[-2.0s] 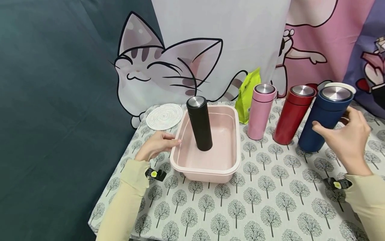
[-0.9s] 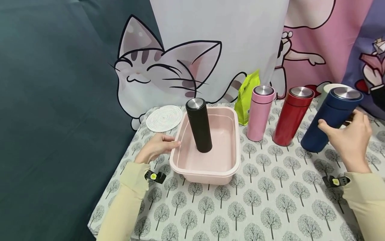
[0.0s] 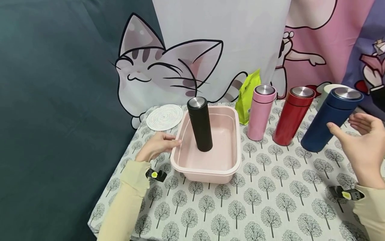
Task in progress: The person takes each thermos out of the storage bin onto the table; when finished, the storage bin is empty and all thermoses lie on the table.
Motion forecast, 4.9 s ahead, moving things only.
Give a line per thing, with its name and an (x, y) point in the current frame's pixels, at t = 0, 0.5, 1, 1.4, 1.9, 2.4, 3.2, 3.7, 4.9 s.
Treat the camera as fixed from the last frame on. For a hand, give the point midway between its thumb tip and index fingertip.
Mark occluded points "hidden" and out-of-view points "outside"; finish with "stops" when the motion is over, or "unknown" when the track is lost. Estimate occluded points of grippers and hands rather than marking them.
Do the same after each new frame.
right hand: (345, 119) (334, 117) (317, 116) (303, 116) (288, 117) (273, 118) (241, 120) (229, 122) (208, 119)

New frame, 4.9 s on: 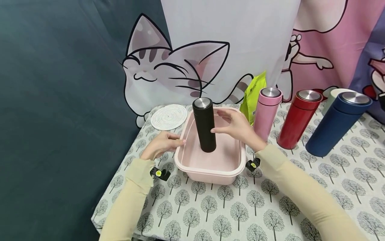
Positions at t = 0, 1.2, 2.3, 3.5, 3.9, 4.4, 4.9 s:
black thermos: (205, 125) (205, 126) (211, 121) (237, 103) (255, 97) (272, 98) (286, 102)
right hand: (213, 120) (206, 124) (212, 119) (236, 105) (255, 101) (271, 102) (286, 105)

